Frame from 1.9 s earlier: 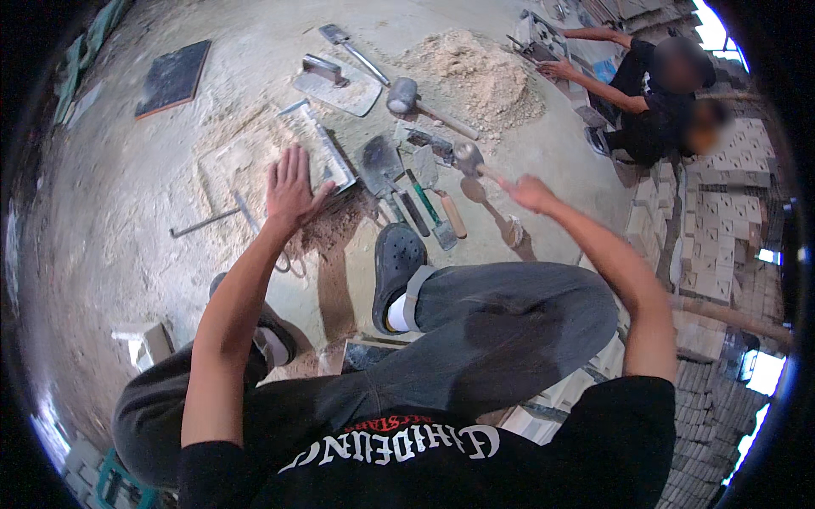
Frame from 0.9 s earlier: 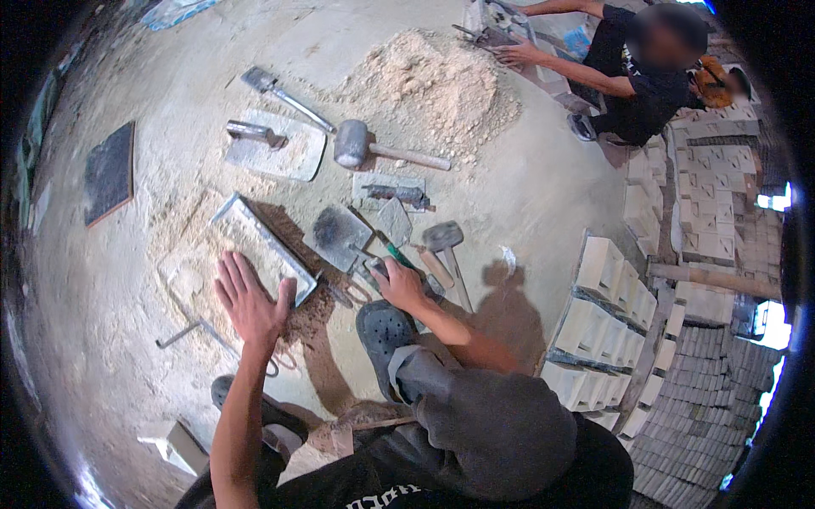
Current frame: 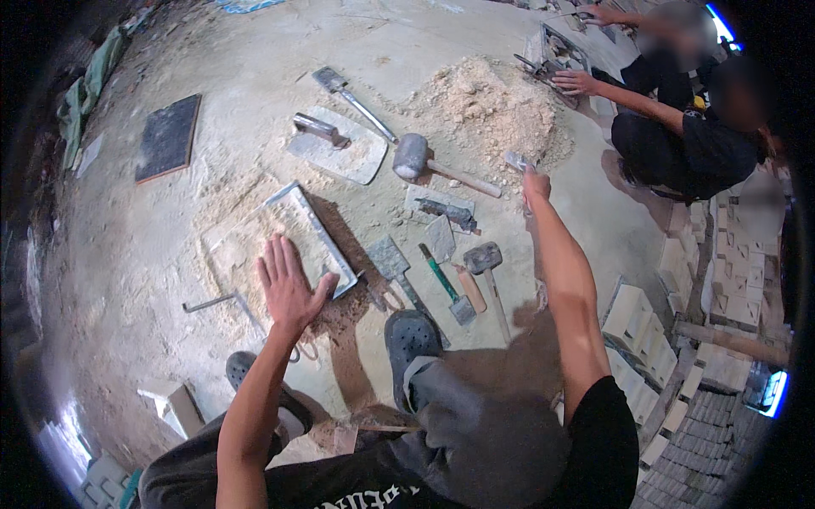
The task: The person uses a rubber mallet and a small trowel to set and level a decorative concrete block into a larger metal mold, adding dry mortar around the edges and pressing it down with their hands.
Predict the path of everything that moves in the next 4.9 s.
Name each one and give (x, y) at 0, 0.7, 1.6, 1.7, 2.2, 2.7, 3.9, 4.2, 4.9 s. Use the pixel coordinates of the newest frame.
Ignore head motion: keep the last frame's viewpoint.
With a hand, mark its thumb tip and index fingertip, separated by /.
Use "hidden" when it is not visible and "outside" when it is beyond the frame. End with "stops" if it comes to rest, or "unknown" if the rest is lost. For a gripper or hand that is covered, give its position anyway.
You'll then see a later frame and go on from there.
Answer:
square metal hand scoop: (518, 162) (342, 269) (322, 236) (330, 258) (280, 282) (291, 250) (265, 258) (279, 281) (316, 353)
left hand: (336, 272)/(289, 236) (300, 294)/(246, 255) (335, 276)/(314, 233) (329, 265)/(305, 221) (255, 255)/(231, 234) (285, 260)/(253, 234) (278, 240)/(269, 217) (288, 261)/(279, 236) (329, 322)/(317, 297)
right hand: (534, 167)/(533, 179) (395, 263)/(399, 240) (387, 235)/(380, 205) (397, 252)/(388, 224) (339, 284)/(335, 261) (341, 253)/(346, 242) (270, 286)/(282, 278) (286, 301)/(296, 295) (330, 367)/(338, 357)

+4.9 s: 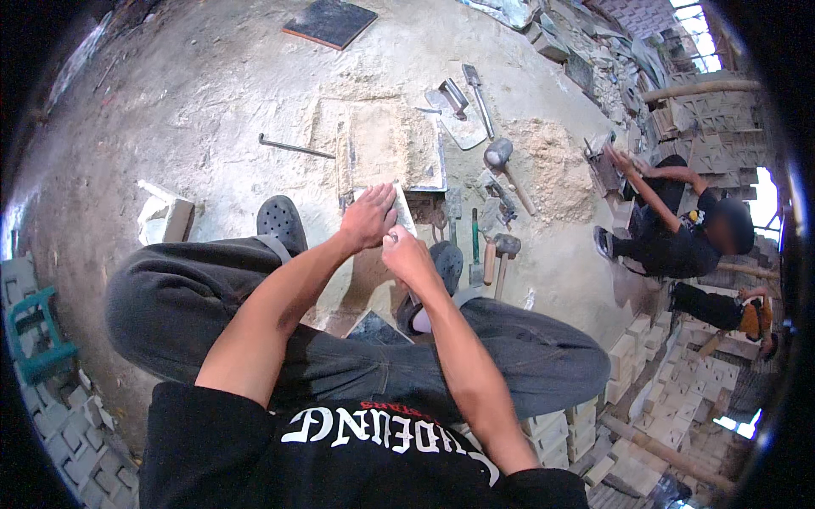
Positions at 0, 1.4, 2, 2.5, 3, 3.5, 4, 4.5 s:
square metal hand scoop: (400, 211) (417, 179) (421, 212) (378, 118) (381, 151) (400, 212) (412, 205) (408, 206)
left hand: (392, 212)/(391, 191) (412, 178)/(409, 154) (404, 213)/(404, 188) (372, 123)/(367, 111) (377, 159)/(373, 140) (385, 216)/(381, 193) (381, 173)/(376, 148) (373, 184)/(371, 157)
right hand: (387, 238)/(390, 238) (410, 200)/(415, 202) (408, 237)/(414, 239) (370, 130)/(379, 143) (372, 163)/(384, 182) (384, 236)/(390, 241) (413, 228)/(417, 229) (401, 230)/(406, 230)

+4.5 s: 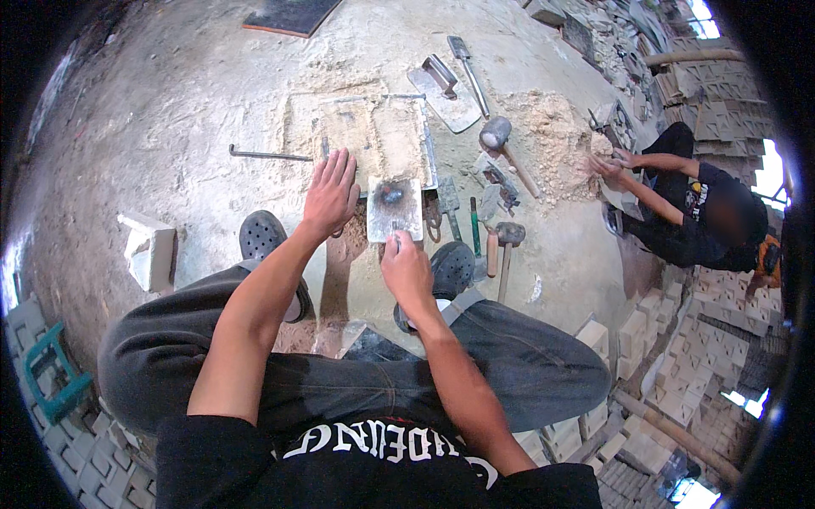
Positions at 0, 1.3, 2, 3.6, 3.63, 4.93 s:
square metal hand scoop: (395, 210) (400, 127) (415, 114) (382, 108) (384, 109) (354, 117)
left hand: (354, 186)/(350, 156) (360, 126)/(351, 101) (403, 92)/(403, 78) (377, 126)/(381, 101) (375, 129)/(379, 103) (348, 139)/(354, 114)
right hand: (389, 238)/(395, 236) (421, 131)/(411, 143) (417, 124)/(423, 135) (373, 126)/(379, 137) (371, 127)/(377, 138) (342, 138)/(349, 148)

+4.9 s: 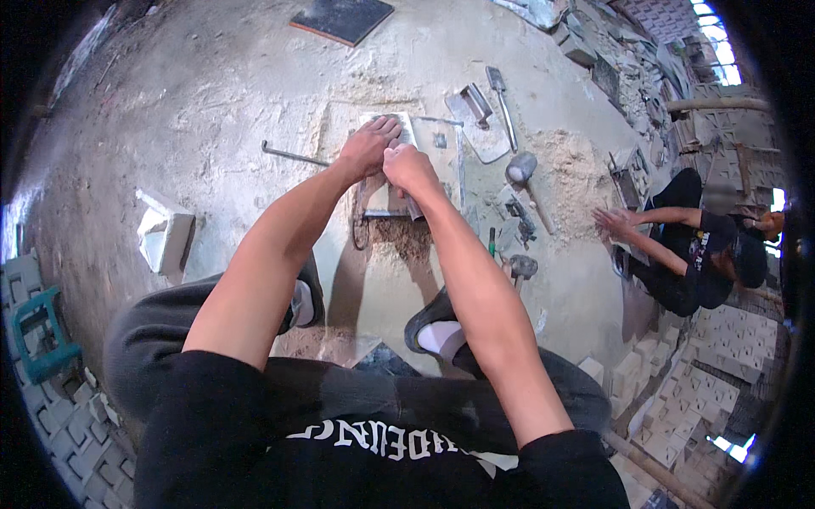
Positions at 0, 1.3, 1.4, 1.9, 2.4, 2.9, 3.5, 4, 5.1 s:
square metal hand scoop: (401, 134) (400, 141) (406, 153) (416, 235) (435, 125) (432, 216) (451, 147) (457, 223) (465, 249)
left hand: (391, 153)/(400, 129) (387, 164)/(393, 140) (391, 178)/(397, 152) (408, 248)/(409, 229) (425, 144)/(437, 121) (423, 224)/(426, 203) (439, 154)/(448, 135) (448, 230)/(454, 209) (456, 251)/(454, 234)
right hand: (389, 152)/(392, 163) (392, 168)/(392, 171) (396, 184)/(395, 189) (404, 265)/(411, 272) (425, 141)/(430, 152) (419, 239)/(423, 245) (439, 160)/(444, 167) (448, 245)/(452, 246) (452, 270)/(453, 278)

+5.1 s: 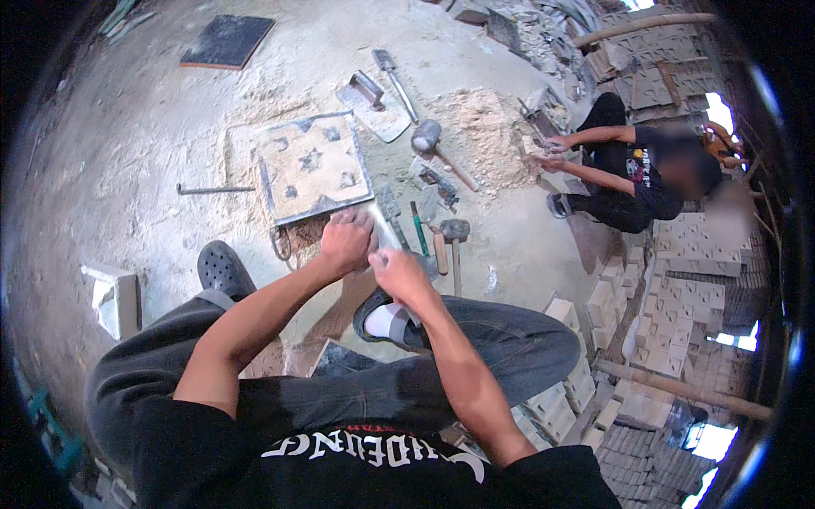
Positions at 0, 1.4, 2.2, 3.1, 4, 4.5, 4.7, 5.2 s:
square metal hand scoop: (381, 232) (349, 269) (353, 265) (309, 181) (340, 175) (356, 161) (382, 159) (376, 168)
left hand: (373, 237)/(368, 221) (324, 250)/(294, 238) (344, 251)/(336, 230) (243, 169)/(236, 157) (309, 130)/(304, 109) (313, 142)/(313, 115) (335, 162)/(340, 119) (344, 127)/(335, 107)
right hand: (372, 256)/(378, 263) (350, 294)/(359, 291) (347, 286)/(351, 279) (325, 194)/(333, 188) (352, 193)/(363, 193) (361, 196)/(371, 187) (386, 195)/(395, 187) (383, 204)/(390, 194)

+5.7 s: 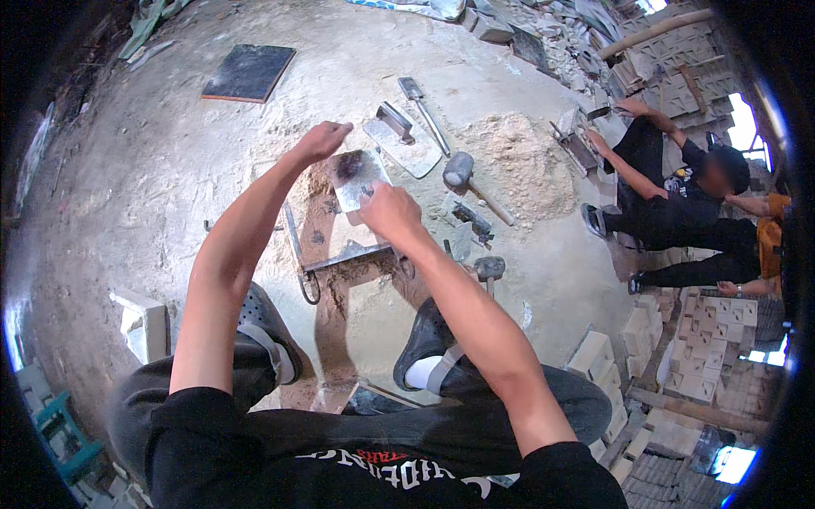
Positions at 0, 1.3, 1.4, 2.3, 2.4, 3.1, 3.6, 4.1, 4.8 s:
square metal hand scoop: (360, 181) (396, 272) (400, 273) (341, 231) (349, 246) (345, 177) (363, 225) (372, 292) (321, 216)
left hand: (353, 125)/(343, 138) (395, 272)/(382, 266) (395, 270)/(384, 267) (338, 238)/(334, 220) (345, 250)/(338, 234) (335, 187)/(336, 173) (353, 233)/(355, 215) (375, 295)/(366, 288) (320, 221)/(314, 215)
right hand: (363, 204)/(375, 199) (394, 301)/(404, 299) (395, 309)/(407, 300) (326, 265)/(340, 257) (332, 281)/(346, 273) (338, 208)/(349, 203) (355, 256)/(363, 252) (367, 322)/(377, 317) (318, 248)/(324, 246)

